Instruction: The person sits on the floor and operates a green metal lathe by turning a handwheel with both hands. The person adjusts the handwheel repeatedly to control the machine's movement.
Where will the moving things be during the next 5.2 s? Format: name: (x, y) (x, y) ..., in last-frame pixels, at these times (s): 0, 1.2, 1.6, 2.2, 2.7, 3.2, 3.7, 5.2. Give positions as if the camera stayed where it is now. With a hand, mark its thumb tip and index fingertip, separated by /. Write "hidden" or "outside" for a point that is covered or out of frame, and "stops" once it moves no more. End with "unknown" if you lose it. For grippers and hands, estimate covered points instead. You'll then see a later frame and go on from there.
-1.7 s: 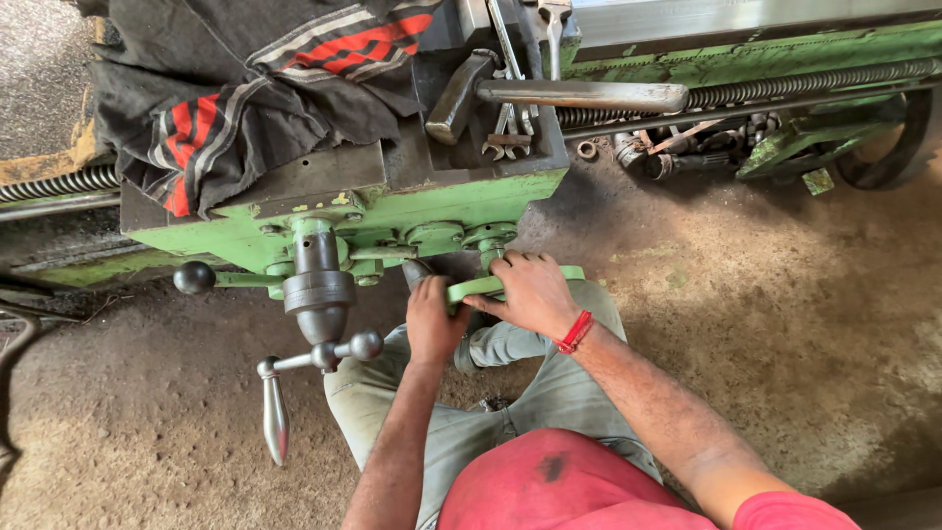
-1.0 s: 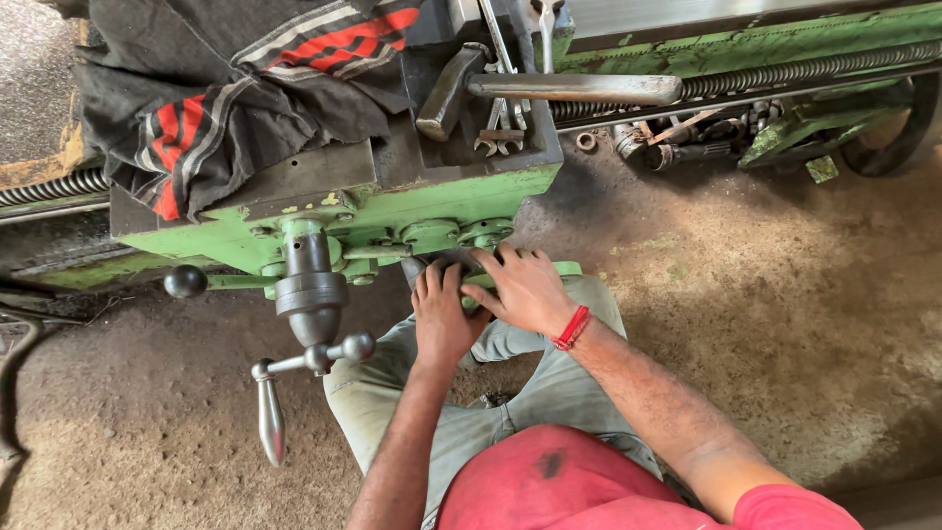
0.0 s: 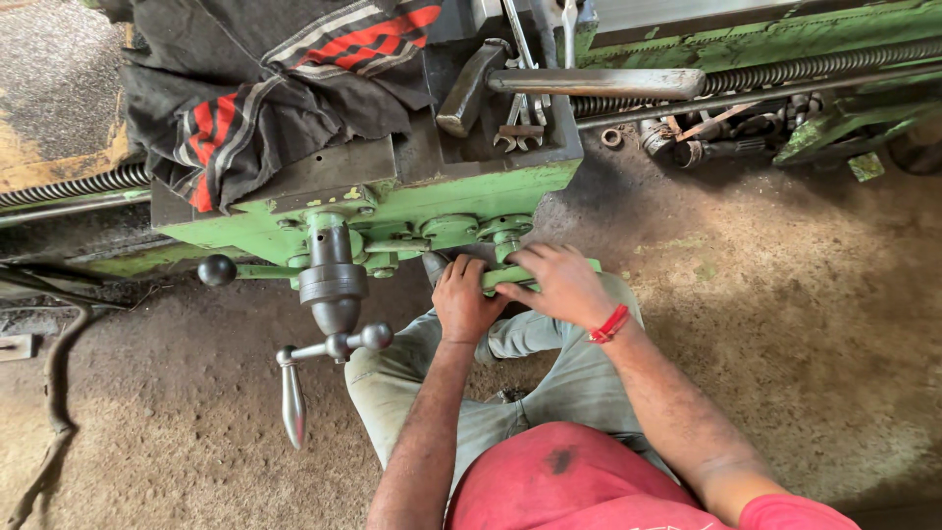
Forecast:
right hand: (501, 293)/(516, 258) (511, 291)/(536, 259) (511, 292)/(535, 259) (509, 290)/(534, 257) (507, 291)/(532, 258) stops

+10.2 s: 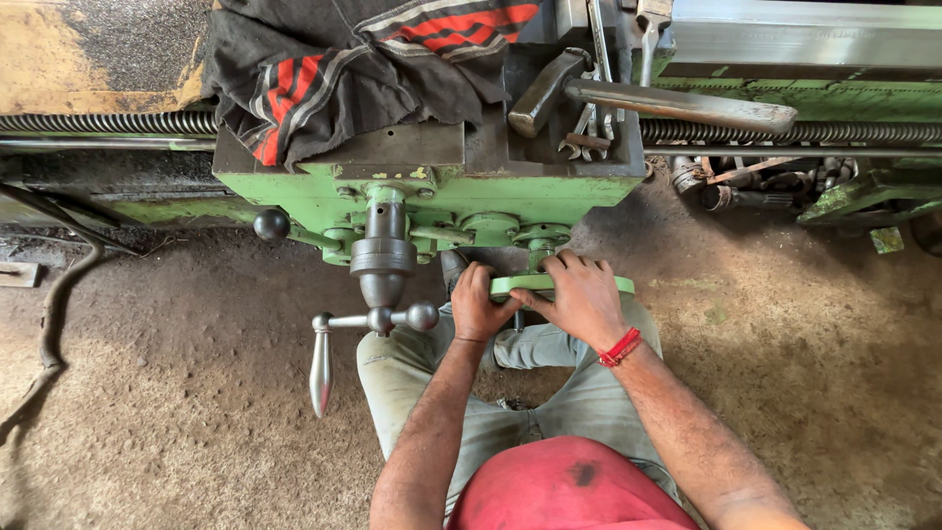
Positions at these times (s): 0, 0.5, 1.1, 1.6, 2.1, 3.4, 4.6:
green lathe handwheel: (555, 287) (555, 286) (555, 286) (555, 286) (549, 288) (548, 289) (526, 282)
left hand: (520, 291)/(492, 273) (522, 292)/(492, 275) (518, 292)/(491, 275) (518, 292)/(490, 276) (512, 295)/(483, 280) (507, 294)/(479, 282) (480, 289)/(452, 277)
right hand: (515, 297)/(547, 271) (514, 299)/(546, 271) (512, 298)/(545, 271) (510, 299)/(541, 271) (502, 301)/(533, 271) (497, 302)/(529, 272) (516, 293)/(539, 260)

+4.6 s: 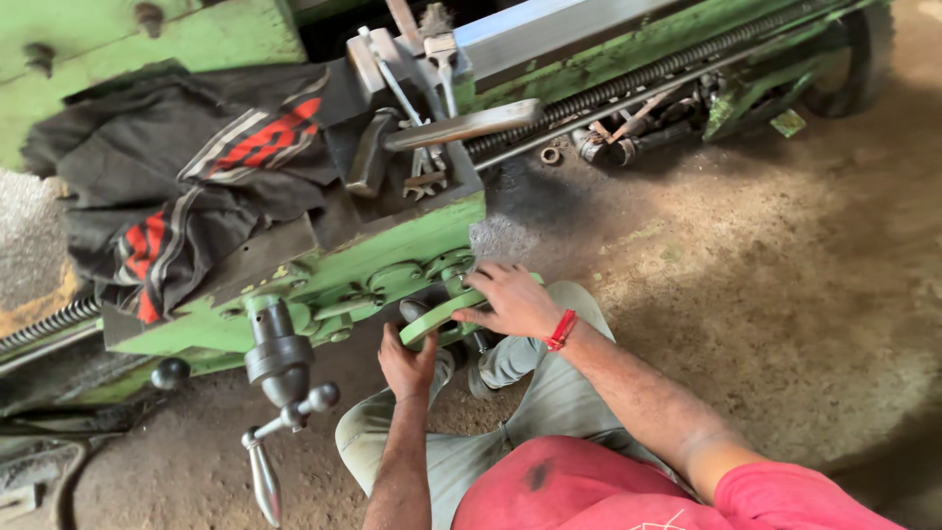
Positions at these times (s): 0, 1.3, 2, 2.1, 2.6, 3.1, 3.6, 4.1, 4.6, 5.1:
green lathe handwheel: (468, 305) (453, 309) (458, 317) (456, 315) (462, 306) (470, 309) (472, 307) (476, 305) (481, 304) (485, 296)
left hand: (434, 328)/(406, 328) (411, 336)/(380, 336) (415, 344)/(392, 337) (411, 342)/(391, 336) (416, 328)/(395, 323) (429, 334)/(403, 330) (429, 332)/(404, 327) (436, 329)/(412, 325) (443, 325)/(416, 321) (451, 316)/(423, 315)
right hand: (454, 321)/(466, 282) (423, 333)/(441, 302) (424, 340)/(445, 309) (422, 338)/(443, 308) (426, 328)/(443, 295) (433, 331)/(453, 299) (435, 329)/(454, 297) (440, 328)/(456, 294) (445, 324)/(461, 294) (452, 316)/(467, 287)

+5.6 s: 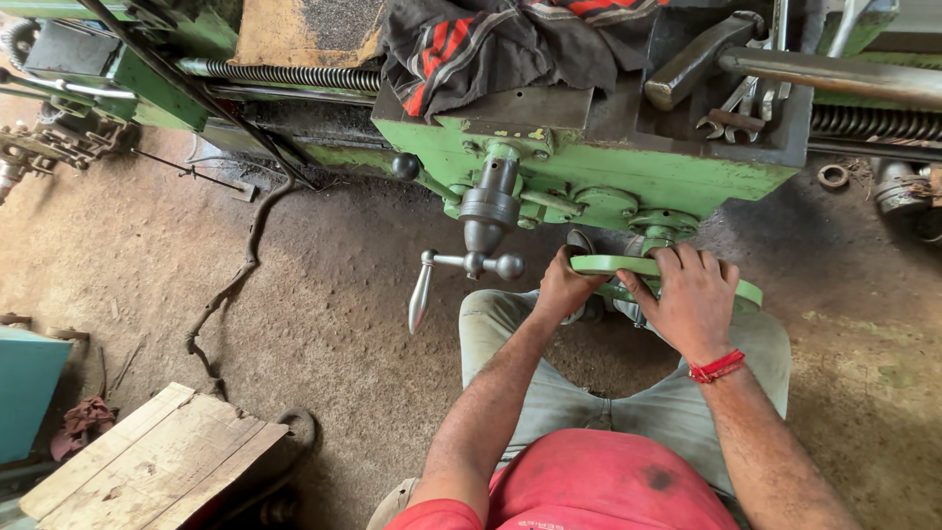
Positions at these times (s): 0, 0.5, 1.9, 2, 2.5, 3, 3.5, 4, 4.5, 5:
right hand: (620, 274)/(654, 259) (617, 275)/(653, 258) (612, 274)/(649, 259) (612, 273)/(650, 258) (610, 273)/(647, 257) (608, 273)/(643, 255) (607, 274)/(642, 255) (606, 275)/(638, 251) (638, 282)/(672, 260) (634, 281)/(670, 260)

